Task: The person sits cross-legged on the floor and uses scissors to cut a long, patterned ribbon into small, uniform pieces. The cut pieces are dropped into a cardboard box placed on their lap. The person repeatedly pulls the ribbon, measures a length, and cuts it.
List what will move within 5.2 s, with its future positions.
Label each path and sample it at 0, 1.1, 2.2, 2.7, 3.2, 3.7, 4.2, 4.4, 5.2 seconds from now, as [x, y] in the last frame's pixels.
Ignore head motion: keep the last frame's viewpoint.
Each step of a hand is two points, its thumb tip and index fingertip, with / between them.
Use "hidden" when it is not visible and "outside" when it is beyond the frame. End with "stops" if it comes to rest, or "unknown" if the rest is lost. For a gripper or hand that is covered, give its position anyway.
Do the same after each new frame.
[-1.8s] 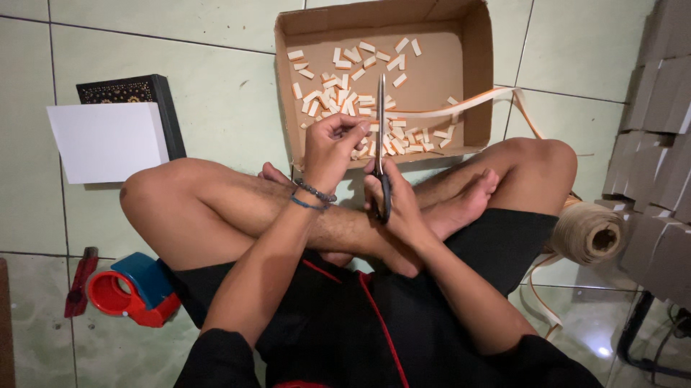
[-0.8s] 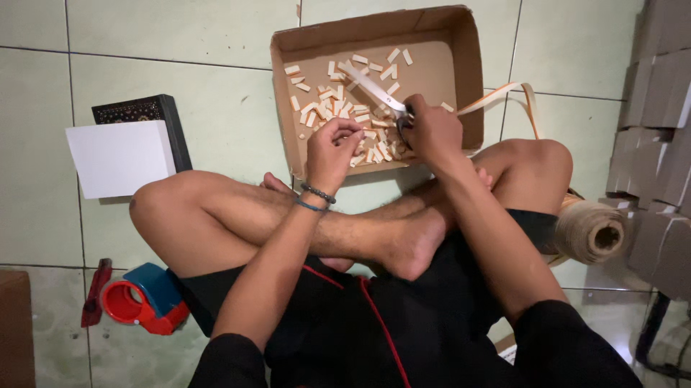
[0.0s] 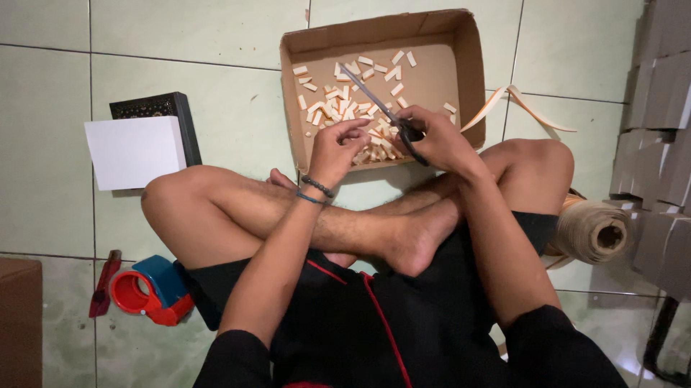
black-handled scissors: [393, 119] [388, 117] [389, 115] [383, 116] [388, 114] [389, 115] [419, 112] [406, 171] [378, 157]
long white and orange ribbon: [482, 111] [479, 112] [482, 104] [484, 106] [482, 107] [483, 108] [480, 99] [471, 91] [454, 89]
left hand: [369, 141]/[368, 122] [371, 140]/[373, 134] [378, 140]/[379, 133] [378, 143]/[379, 137] [380, 139]/[379, 129] [380, 142]/[379, 134] [372, 136]/[373, 131] [365, 126]/[364, 120] [362, 123]/[360, 116]
right hand: [393, 146]/[391, 120] [388, 147]/[388, 120] [383, 142]/[382, 114] [380, 145]/[380, 117] [384, 143]/[384, 112] [385, 143]/[385, 115] [399, 129]/[410, 105] [410, 176]/[376, 183] [366, 175]/[362, 172]

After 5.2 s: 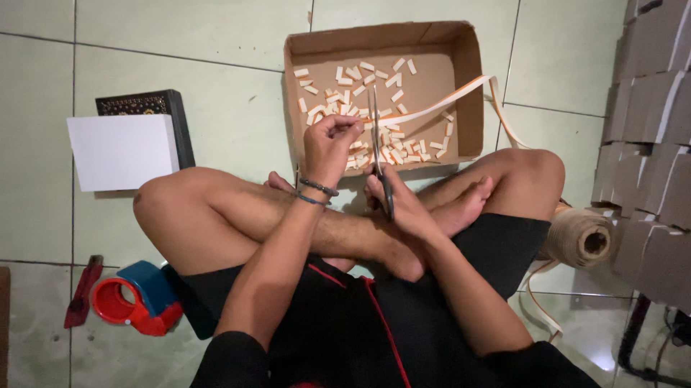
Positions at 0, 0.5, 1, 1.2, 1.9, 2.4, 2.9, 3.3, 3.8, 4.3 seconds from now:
black-handled scissors: [378, 162] [376, 162] [377, 162] [377, 161] [376, 163] [377, 161] [414, 112] [389, 98] [385, 96] [409, 93]
long white and orange ribbon: [456, 97] [455, 96] [455, 97] [455, 96] [455, 99] [454, 95] [468, 86] [478, 86] [477, 87] [482, 96]
left hand: [363, 127]/[361, 120] [364, 126]/[363, 120] [364, 128]/[363, 122] [364, 128]/[361, 123] [365, 131]/[364, 123] [365, 129]/[364, 123] [357, 133]/[362, 121] [345, 137]/[349, 114] [348, 122]/[344, 110] [357, 123]/[353, 112]
right hand: [366, 179]/[361, 176] [366, 178]/[362, 171] [368, 176]/[363, 169] [368, 175]/[362, 168] [367, 177]/[361, 170] [367, 178]/[363, 172] [390, 136]/[411, 121] [400, 121]/[404, 96] [399, 121]/[401, 95] [401, 123]/[408, 93]

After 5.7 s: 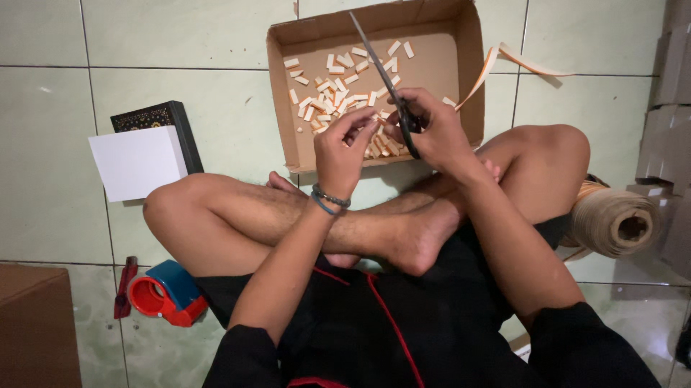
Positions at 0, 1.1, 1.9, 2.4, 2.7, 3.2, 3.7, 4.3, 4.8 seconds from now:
black-handled scissors: [395, 99] [388, 107] [466, 145] [383, 174] [375, 158] [374, 154] [373, 152] [405, 91] [385, 84]
long white and orange ribbon: [479, 81] [477, 78] [440, 82] [439, 79] [439, 82] [444, 86] [446, 79] [462, 69] [470, 66]
left hand: [377, 124]/[375, 109] [379, 128]/[377, 126] [350, 114]/[352, 109] [343, 112]/[345, 107] [347, 119]/[349, 111] [348, 122]/[353, 115] [351, 122]/[354, 116] [361, 128]/[359, 117] [347, 120]/[355, 110]
right hand: [385, 132]/[390, 96] [387, 135]/[387, 106] [403, 180]/[439, 133] [378, 193]/[366, 192] [364, 176]/[362, 164] [365, 172]/[360, 162] [363, 176]/[361, 166] [377, 122]/[404, 103] [396, 113]/[400, 86]

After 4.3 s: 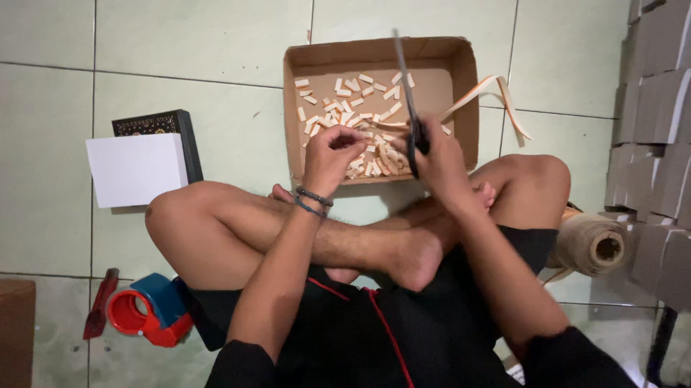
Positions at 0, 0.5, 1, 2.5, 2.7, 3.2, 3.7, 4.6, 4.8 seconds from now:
black-handled scissors: [412, 116] [388, 110] [388, 110] [393, 119] [393, 117] [402, 109] [401, 111] [397, 111] [394, 112]
left hand: [369, 147]/[367, 137] [353, 140]/[361, 131] [354, 140]/[358, 133] [370, 143]/[372, 138] [373, 143]/[377, 137] [380, 138]/[379, 128] [383, 137]/[380, 132] [377, 138]/[379, 133] [379, 139]/[382, 127]
right hand: [386, 142]/[410, 127] [397, 137]/[403, 113] [399, 137]/[402, 111] [385, 149]/[389, 116] [384, 149]/[387, 115] [384, 145]/[390, 110] [383, 146]/[388, 111] stops

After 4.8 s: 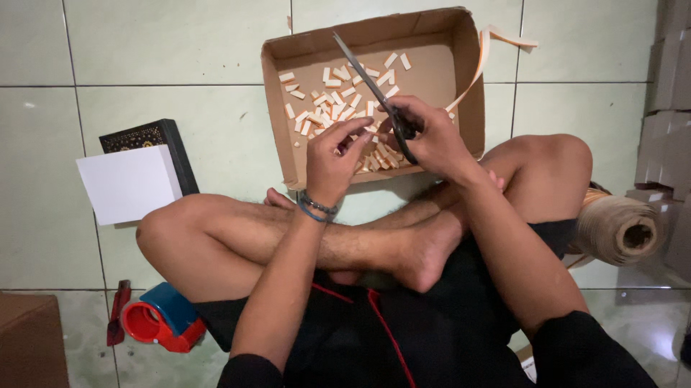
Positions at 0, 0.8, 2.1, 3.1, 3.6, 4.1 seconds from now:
black-handled scissors: [384, 102] [382, 110] [379, 164] [377, 164] [379, 165] [395, 152]
long white and orange ribbon: [476, 75] [475, 78] [450, 67] [452, 76] [451, 74] [440, 86]
left hand: [371, 134]/[372, 121] [374, 140]/[375, 137] [355, 123]/[355, 119] [356, 129]/[356, 123] stops
right hand: [379, 141]/[380, 107] [380, 141]/[380, 111] [371, 185]/[366, 177] [370, 184]/[366, 169] [371, 186]/[368, 175] [382, 172]/[385, 163]

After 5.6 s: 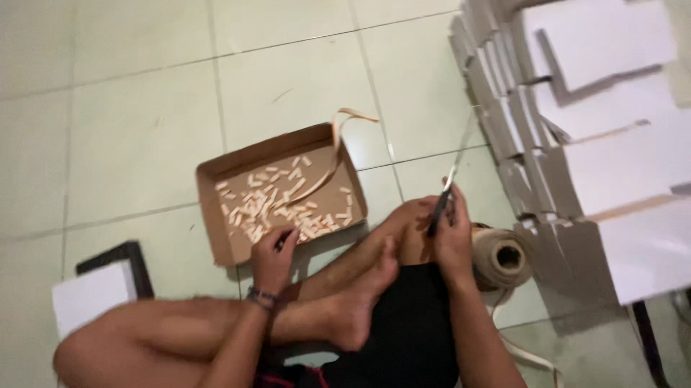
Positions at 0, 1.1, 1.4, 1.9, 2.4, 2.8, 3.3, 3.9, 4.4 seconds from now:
black-handled scissors: [447, 188] [406, 129] [393, 141] [405, 145] [367, 128] [355, 123] stops
long white and orange ribbon: [330, 172] [330, 172] [330, 172] [330, 172] [314, 114] [333, 115] [325, 117] [318, 115] [315, 116]
shallow brown cardboard box: [283, 194] [312, 143] [306, 144] [292, 152] [283, 147] stops
left hand: [296, 229]/[295, 228] [315, 198]/[316, 192] [316, 210]/[314, 212] [296, 207]/[295, 210] [265, 161]/[265, 160] [267, 156]/[267, 153] [276, 162]/[278, 159] [272, 155]/[271, 149] [273, 154]/[276, 151]
right hand: [437, 202]/[446, 179] [407, 143]/[415, 138] [397, 148]/[398, 151] [408, 163]/[431, 152] [384, 137]/[392, 129] [312, 167]/[307, 159] [293, 152]/[288, 150] [284, 159]/[281, 155] [280, 157]/[278, 149]

